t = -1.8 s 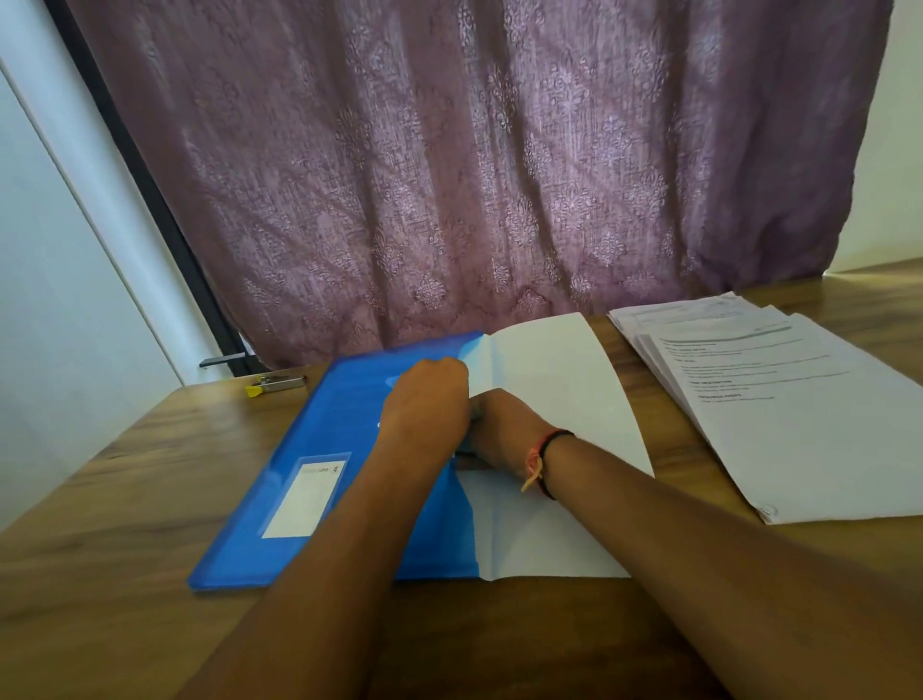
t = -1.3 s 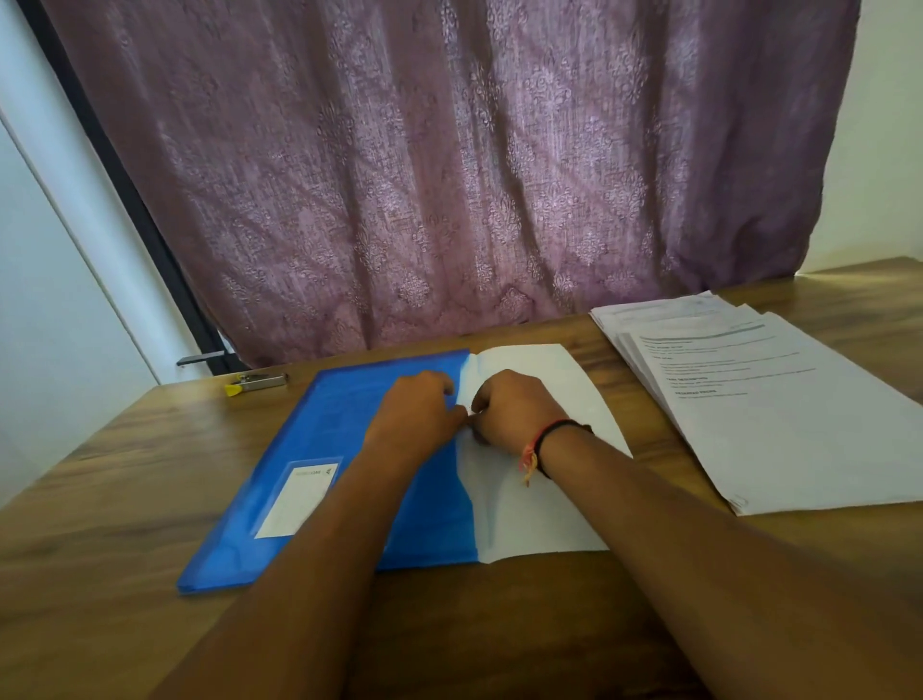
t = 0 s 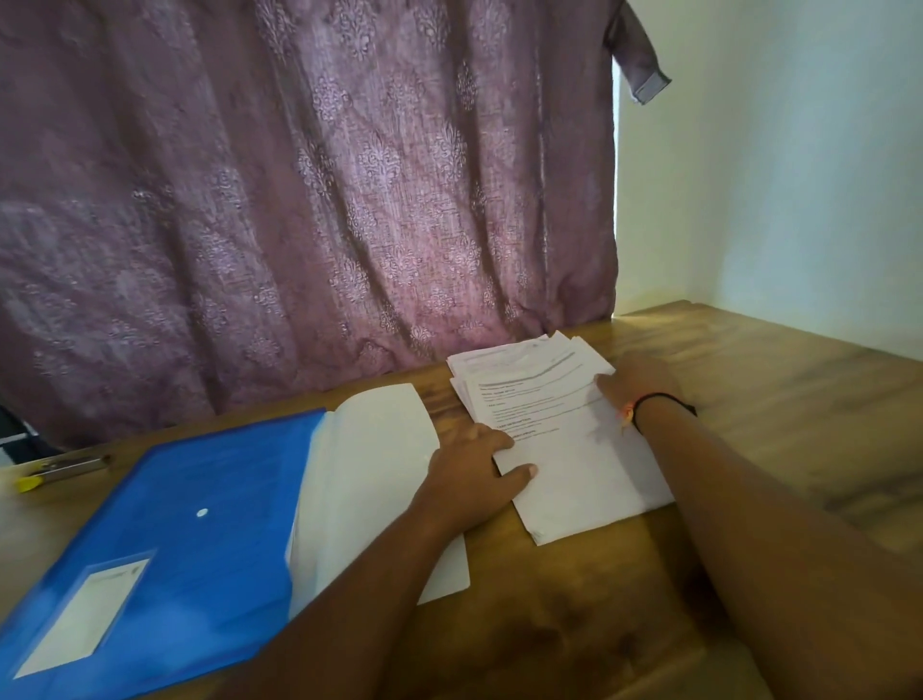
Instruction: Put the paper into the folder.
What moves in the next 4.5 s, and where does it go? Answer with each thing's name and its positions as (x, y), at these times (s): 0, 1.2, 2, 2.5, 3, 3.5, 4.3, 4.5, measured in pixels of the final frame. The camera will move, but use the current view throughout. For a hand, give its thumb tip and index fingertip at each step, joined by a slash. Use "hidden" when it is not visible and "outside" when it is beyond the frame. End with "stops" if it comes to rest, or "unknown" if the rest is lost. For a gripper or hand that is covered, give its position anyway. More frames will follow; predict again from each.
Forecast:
blue plastic folder with white flap: (224, 527) (224, 527) (224, 527) (224, 527) (224, 527) (224, 527) (230, 565) (223, 561)
printed sheets with bold headings: (565, 440) (553, 443) (475, 322) (349, 331) (336, 412) (394, 444) (405, 455) (407, 453)
left hand: (533, 461)/(512, 434) (536, 459)/(514, 433) (446, 359)/(431, 344) (325, 356)/(329, 332) (293, 423)/(300, 401) (307, 474)/(266, 450) (303, 489)/(273, 477) (286, 473)/(267, 489)
right hand: (603, 374)/(619, 378) (510, 382)/(528, 367) (438, 187)/(455, 197) (388, 228)/(424, 160) (398, 383)/(392, 379) (451, 398)/(458, 384) (454, 407)/(450, 394) (458, 404)/(452, 393)

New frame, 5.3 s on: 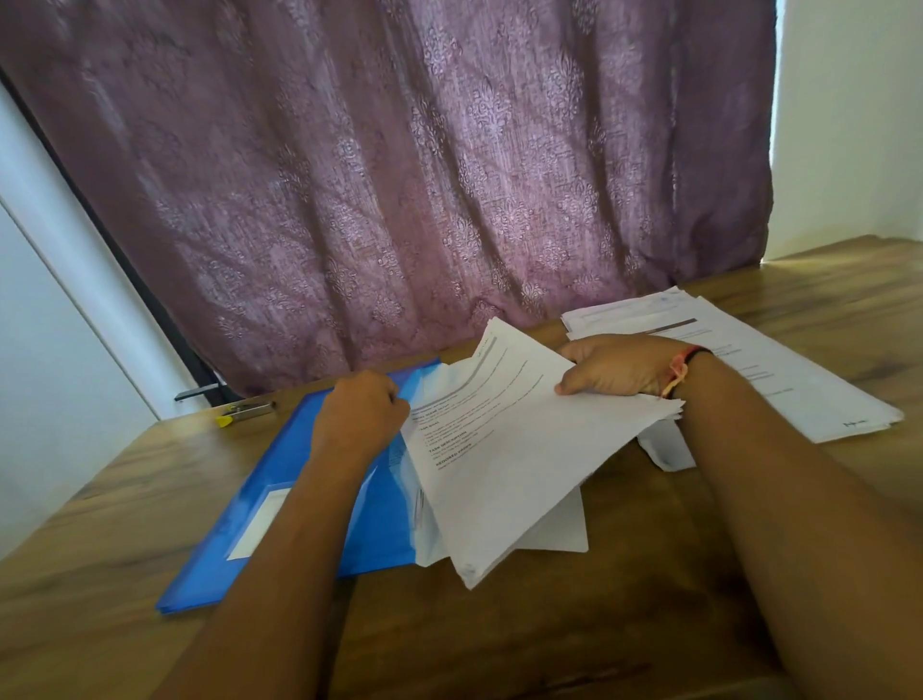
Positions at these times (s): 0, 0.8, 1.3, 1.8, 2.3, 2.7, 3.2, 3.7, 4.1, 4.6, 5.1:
blue plastic folder with white flap: (368, 483) (326, 460) (319, 461) (318, 455) (323, 451) (332, 455) (345, 457) (384, 446) stops
printed sheets with bold headings: (508, 440) (484, 414) (458, 435) (457, 438) (455, 424) hidden hidden hidden hidden hidden hidden
printed sheets with dark header bar: (736, 368) (736, 368) (736, 368) (736, 368) (736, 368) (736, 368) (736, 368) (736, 368) (709, 375) (718, 373) (680, 297)
left hand: (389, 403)/(381, 419) (419, 417)/(424, 405) (415, 419)/(420, 418) (402, 385)/(409, 391) (417, 384)/(426, 391) (424, 394)/(429, 398) (423, 407)/(426, 403) (601, 380)/(586, 381) (638, 367)/(623, 356) (628, 368)/(618, 359) (586, 319)/(589, 313)
right hand: (552, 385)/(542, 379) (525, 373)/(511, 365) (475, 411)/(455, 393) (461, 411)/(453, 390) (435, 434)/(428, 432) (447, 442)/(434, 446) (468, 405)/(486, 399) (634, 343)/(658, 331) (660, 364)/(698, 342) (665, 356)/(700, 337) (662, 284)/(692, 286)

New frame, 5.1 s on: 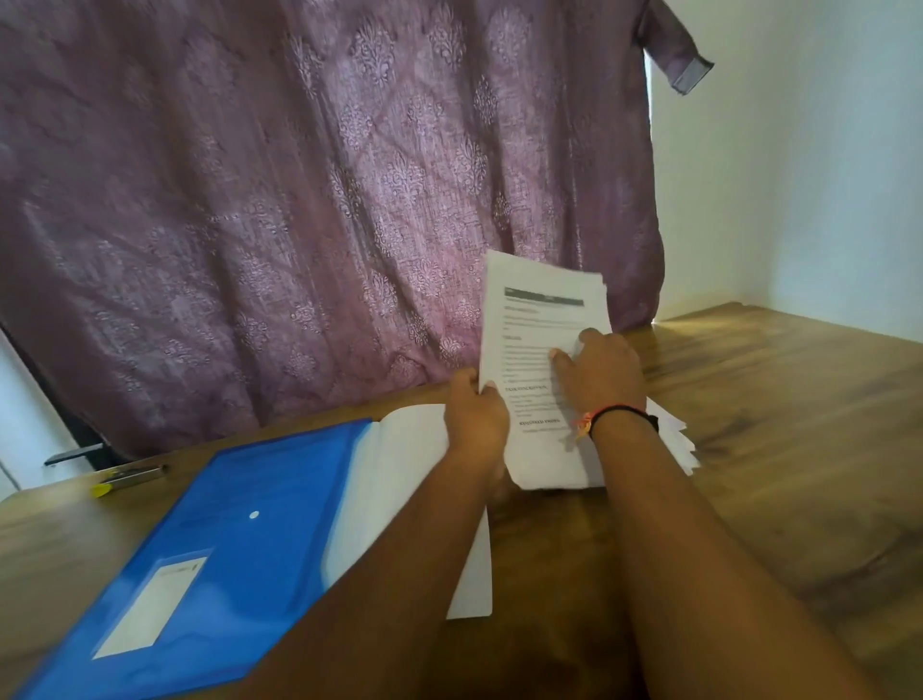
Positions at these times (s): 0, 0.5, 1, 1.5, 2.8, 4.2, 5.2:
blue plastic folder with white flap: (271, 530) (271, 530) (271, 530) (271, 530) (235, 550) (241, 559) (260, 558)
printed sheets with dark header bar: (544, 372) (424, 382) (384, 419) (420, 420) (421, 445) (410, 453) (385, 479)
left hand: (487, 380)/(490, 374) (338, 382)/(349, 374) (306, 428)/(309, 402) (330, 485)/(336, 465) (272, 465)/(264, 486) (296, 475)/(297, 485) (302, 482)/(280, 496)
right hand: (555, 348)/(583, 349) (492, 355)/(481, 366) (435, 392)/(421, 393) (458, 405)/(440, 401) (455, 418)/(447, 416) (444, 421)/(442, 394) (402, 442)/(401, 437)

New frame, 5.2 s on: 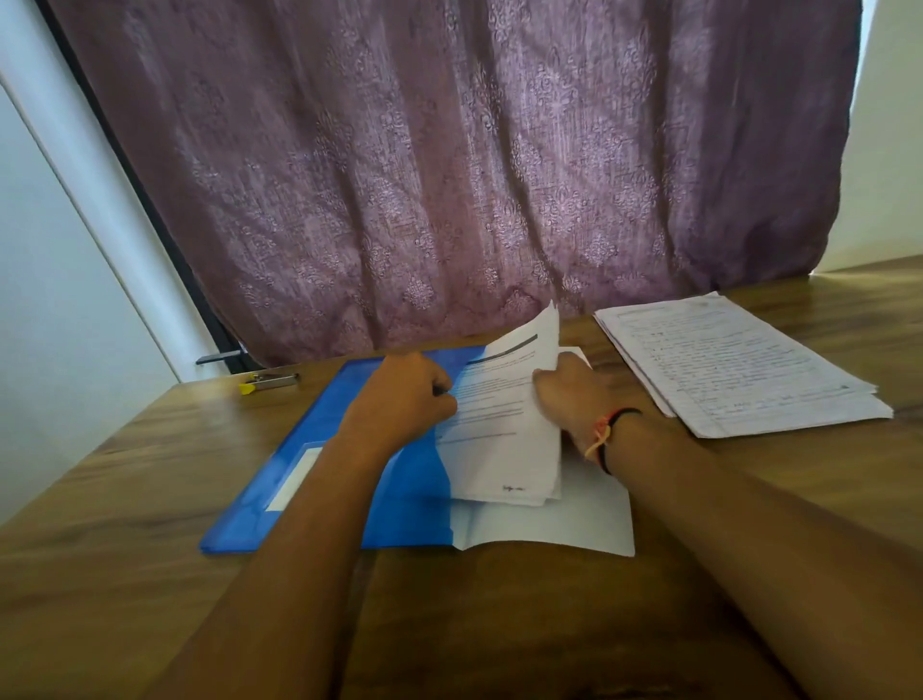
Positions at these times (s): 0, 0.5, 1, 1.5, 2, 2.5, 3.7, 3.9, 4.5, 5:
blue plastic folder with white flap: (397, 465) (354, 429) (367, 427) (377, 427) (427, 439) stops
printed sheets with dark header bar: (498, 411) (480, 437) hidden hidden hidden hidden hidden hidden hidden hidden
handwritten lined sheets: (728, 361) (728, 361) (728, 361) (728, 361) (728, 361) (703, 354) (703, 343) (679, 305) (518, 365) (540, 382)
left hand: (438, 400)/(420, 410) (460, 395)/(453, 402) (479, 392)/(454, 401) (480, 401)/(461, 409) (511, 385)/(497, 400) (728, 430)/(694, 388) (682, 372)/(684, 349) (651, 344)/(657, 325) (470, 365)/(479, 355) (479, 415)/(466, 396)
right hand: (535, 374)/(529, 369) (477, 397)/(474, 413) (474, 423)/(471, 422) (495, 421)/(484, 422) (606, 329)/(609, 341) (728, 354)/(733, 353) (739, 342)/(743, 343) (707, 320)/(725, 317) (567, 351)/(555, 342) (594, 373)/(582, 370)

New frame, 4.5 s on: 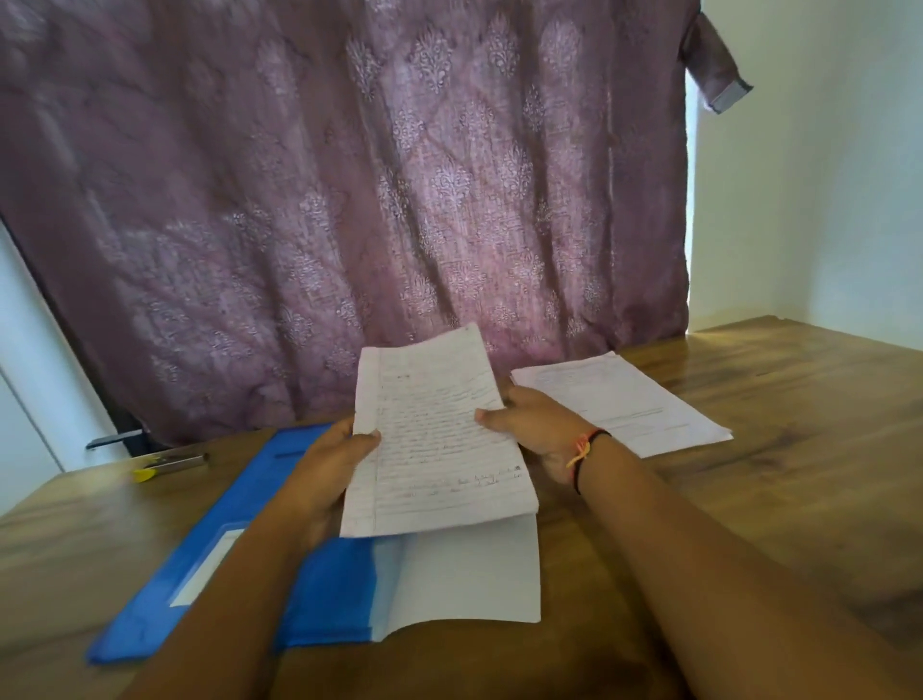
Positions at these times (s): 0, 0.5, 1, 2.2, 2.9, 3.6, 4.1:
blue plastic folder with white flap: (320, 563) (320, 563) (309, 541) (327, 534) (273, 515) (283, 512) (287, 511)
handwritten lined sheets: (433, 433) (458, 446) (473, 481) (463, 488) (427, 490) hidden hidden
left hand: (383, 437)/(393, 425) (393, 487)/(382, 467) (366, 465)/(358, 463) (372, 462)/(375, 457) (393, 471)/(390, 469) (400, 468)/(385, 480) (402, 465)/(396, 473)
right hand: (475, 417)/(464, 409) (503, 436)/(493, 433) (499, 441)/(495, 446) (482, 434)/(486, 421) (443, 455)/(430, 449) (412, 488)/(406, 485) (413, 485)/(403, 496)

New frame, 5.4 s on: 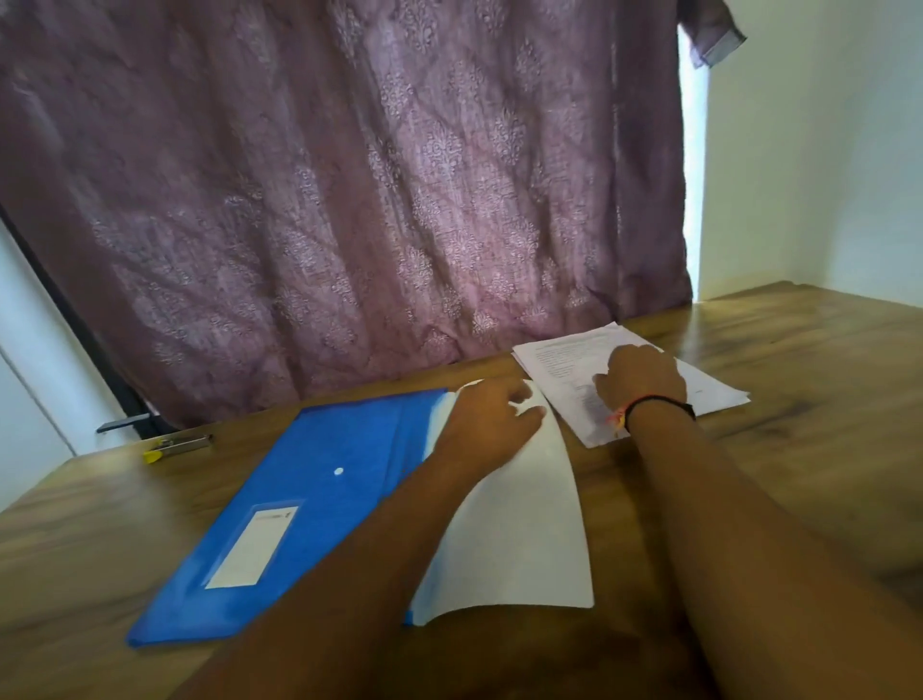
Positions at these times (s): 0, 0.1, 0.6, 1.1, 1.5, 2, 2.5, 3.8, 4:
white sheets with faint text: (598, 375) (598, 375) (623, 379) (622, 383) (627, 324) (557, 289) (438, 398) (475, 409) (500, 385)
left hand: (542, 407)/(529, 391) (583, 398)/(563, 376) (602, 394)/(586, 371) (589, 398)/(578, 375) (594, 386)/(589, 380) (509, 319)/(502, 320) (383, 378)/(389, 379) (347, 367)/(387, 381) (425, 455)/(413, 436)
right hand: (599, 373)/(615, 368) (621, 377)/(638, 371) (656, 378)/(679, 378) (662, 372)/(681, 380) (682, 299)/(682, 296) (630, 264)/(634, 265) (509, 379)/(498, 373) (518, 369)/(506, 369) (533, 380)/(524, 374)

